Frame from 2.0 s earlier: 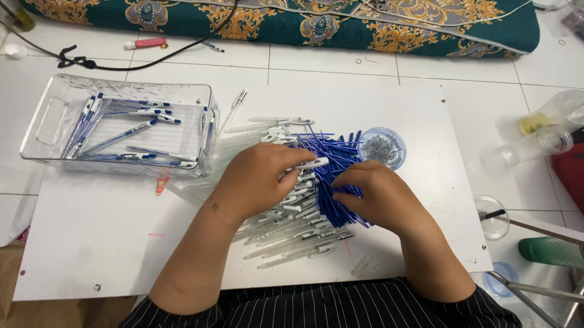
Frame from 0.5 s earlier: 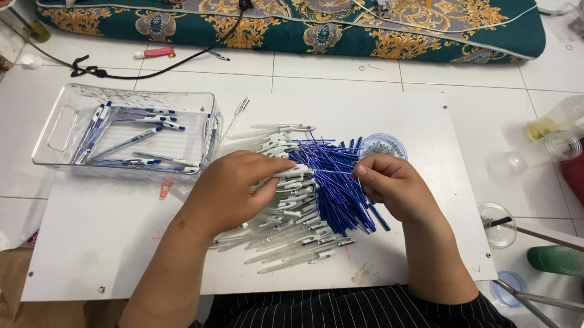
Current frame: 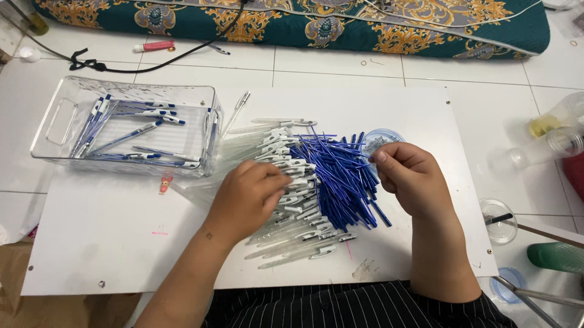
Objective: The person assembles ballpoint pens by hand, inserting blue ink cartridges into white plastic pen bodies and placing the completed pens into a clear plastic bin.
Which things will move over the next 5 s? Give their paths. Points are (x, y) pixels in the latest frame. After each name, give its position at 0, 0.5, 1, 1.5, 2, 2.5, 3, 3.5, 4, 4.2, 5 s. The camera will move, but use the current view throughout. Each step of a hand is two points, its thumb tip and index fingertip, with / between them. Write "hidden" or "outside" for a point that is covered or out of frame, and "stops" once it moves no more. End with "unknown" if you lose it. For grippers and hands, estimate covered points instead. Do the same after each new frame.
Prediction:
clear pen body with white clip: (269, 185) (282, 184) (277, 183) (284, 186) hidden hidden hidden hidden hidden hidden hidden
clear pen body with white clip: (125, 138) (125, 138) (125, 138) (125, 138) (130, 135) (163, 112) (308, 176) (311, 171) (308, 166) (307, 165) (305, 162)
blue ink cartridge: (365, 160) (340, 182) (338, 183) hidden hidden hidden hidden hidden hidden hidden hidden
left hand: (281, 193)/(288, 183) (316, 189)/(325, 176) (304, 187)/(311, 181) (316, 197)/(322, 183) (148, 127)/(152, 119) (192, 105)/(204, 93) (321, 182)/(332, 164) (314, 177)/(328, 166) (312, 176)/(325, 162) (317, 175)/(323, 161) (315, 170)/(323, 156)
right hand: (380, 156)/(373, 160) (354, 176)/(350, 180) (343, 181)/(344, 175) (345, 191)/(340, 180) (392, 154)/(389, 144) (390, 148)/(388, 138) (351, 162)/(344, 157) (356, 156)/(349, 163) (377, 149)/(371, 174) (375, 145)/(370, 176) (361, 153)/(353, 167)

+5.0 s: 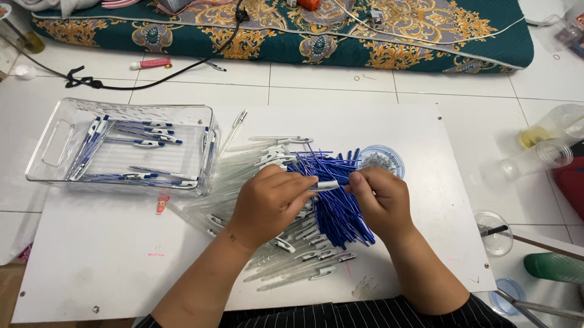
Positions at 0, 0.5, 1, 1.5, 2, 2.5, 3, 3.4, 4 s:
clear pen body with white clip: (299, 189) (299, 187) (294, 183) (304, 192) (268, 188) (251, 195) (258, 200) (266, 201) (273, 209)
blue ink cartridge: hidden hidden hidden (335, 186) (322, 181) (324, 179) (311, 193) hidden hidden
blue pen plunger: (347, 185) (363, 175) (347, 199) hidden hidden hidden hidden hidden hidden
left hand: (309, 192)/(317, 179) (308, 190)/(314, 177) (303, 186)/(309, 171) (316, 176)/(314, 186) (275, 187)/(281, 177) (265, 195)/(273, 180) (270, 197)/(278, 183) (281, 198)/(286, 184) (280, 211)/(286, 199)
right hand: (354, 175)/(347, 188) (382, 158)/(368, 191) (338, 198)/(342, 199) (358, 161)/(329, 182) (348, 177)/(345, 186) (354, 176)/(349, 186) (321, 192)/(321, 186) (344, 197)/(347, 191) (367, 181)/(366, 174)

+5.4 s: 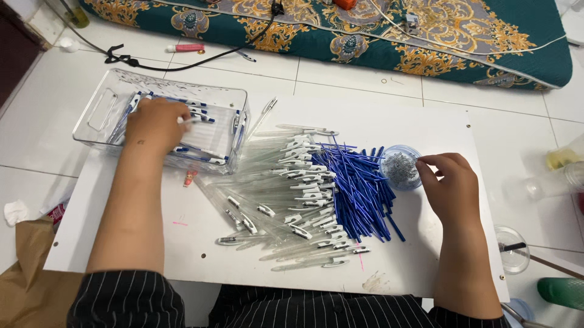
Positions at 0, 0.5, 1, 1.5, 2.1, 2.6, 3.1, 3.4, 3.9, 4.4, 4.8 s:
clear pen body with white clip: (164, 120) (338, 172) (337, 175) (337, 178) (336, 175) (333, 176) (334, 176) (324, 171) (341, 175) (332, 165) (305, 165)
blue pen plunger: hidden hidden hidden hidden (371, 170) (371, 169) (372, 170) (388, 161) hidden hidden hidden
left hand: (189, 125)/(186, 125) (340, 179)/(352, 168) (334, 189)/(353, 167) (333, 189)/(348, 174) (332, 186)/(348, 171) (330, 185)/(347, 170) (330, 185)/(346, 170) (324, 176)/(339, 158) (337, 178)/(353, 179) (314, 160)/(326, 172) (285, 164)/(314, 162)
right hand: (421, 166)/(419, 163) (382, 169)/(376, 158) (370, 170)/(365, 168) (390, 164)/(379, 184) (380, 163)/(375, 165) (382, 165)/(376, 161) (384, 167)/(376, 161) (401, 167)/(395, 157) (383, 162)/(359, 166) (362, 171)/(351, 170) (390, 176)/(385, 180)

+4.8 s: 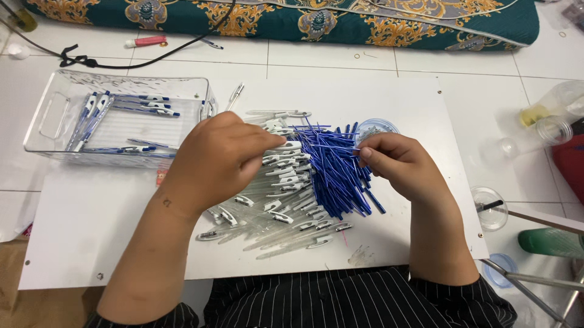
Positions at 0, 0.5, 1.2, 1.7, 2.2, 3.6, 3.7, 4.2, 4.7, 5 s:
clear pen body with white clip: (262, 148) (263, 158) (304, 159) (278, 160) (242, 172) hidden hidden hidden hidden hidden
clear pen body with white clip: (143, 110) (143, 110) (143, 110) (143, 110) (143, 110) (303, 173) (301, 175) (295, 170) (295, 172) (290, 172)
blue ink cartridge: (330, 149) (332, 161) hidden hidden hidden hidden hidden hidden hidden hidden
left hand: (252, 150)/(282, 145) (275, 167)/(294, 157) (319, 168)/(322, 173) (277, 168)/(294, 155) (258, 183)/(260, 168) (310, 180)/(314, 157) (310, 181)/(314, 162) (299, 174)/(293, 172) (307, 178)/(316, 165) (299, 178)/(308, 164)
right hand: (363, 151)/(359, 155) (343, 171)/(344, 165) (353, 149)/(319, 166) (366, 146)/(339, 161) (384, 155)/(384, 147) (351, 175)/(344, 166) (348, 175)/(341, 168) (366, 161)/(357, 186) (350, 169)/(345, 167) (358, 166)/(349, 159)

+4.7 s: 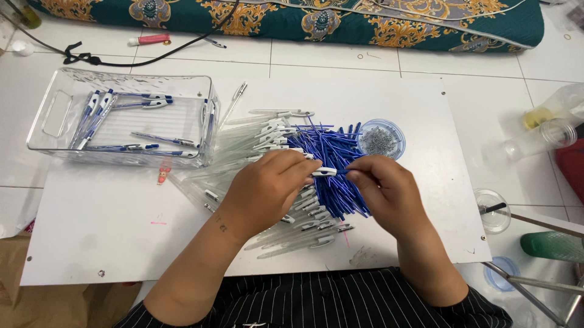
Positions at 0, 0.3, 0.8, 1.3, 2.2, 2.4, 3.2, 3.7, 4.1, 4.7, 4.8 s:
clear pen body with white clip: (297, 171) (293, 171) (285, 164) (310, 167) (272, 167) (271, 165) (322, 167) (269, 175) (262, 177) hidden hidden
left hand: (310, 178)/(319, 164) (302, 177)/(311, 164) (297, 171)/(306, 161) (329, 164)/(335, 170) (278, 172)/(294, 161) (279, 169)/(293, 157) (344, 174)/(349, 179) (271, 184)/(280, 178) (273, 189)/(280, 182) (222, 159)/(233, 152) (162, 124)/(181, 107)
right hand: (353, 169)/(349, 167) (361, 166)/(352, 159) (339, 180)/(339, 167) (364, 156)/(325, 172) (356, 176)/(355, 175) (351, 169)/(351, 167) (363, 158)/(342, 177) (396, 138)/(395, 124) (383, 143)/(380, 133) (406, 134)/(406, 130) (418, 133)/(416, 130)

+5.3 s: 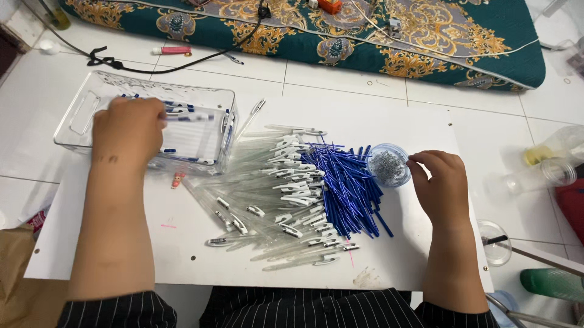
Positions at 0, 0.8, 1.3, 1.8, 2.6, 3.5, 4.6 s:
clear pen body with white clip: (160, 111) (310, 200) (314, 201) (306, 201) (294, 182) (303, 169) (291, 182)
left hand: (159, 124)/(164, 121) (310, 206)/(313, 200) (314, 205)/(317, 200) (304, 206)/(312, 201) (294, 190)/(300, 179) (298, 170)/(305, 171) (302, 184)/(304, 179)
right hand: (413, 161)/(410, 155) (357, 198)/(352, 192) (371, 191)/(359, 208) (357, 193)/(351, 195) (350, 194)/(349, 184) (365, 185)/(359, 185) (348, 190)/(350, 183)

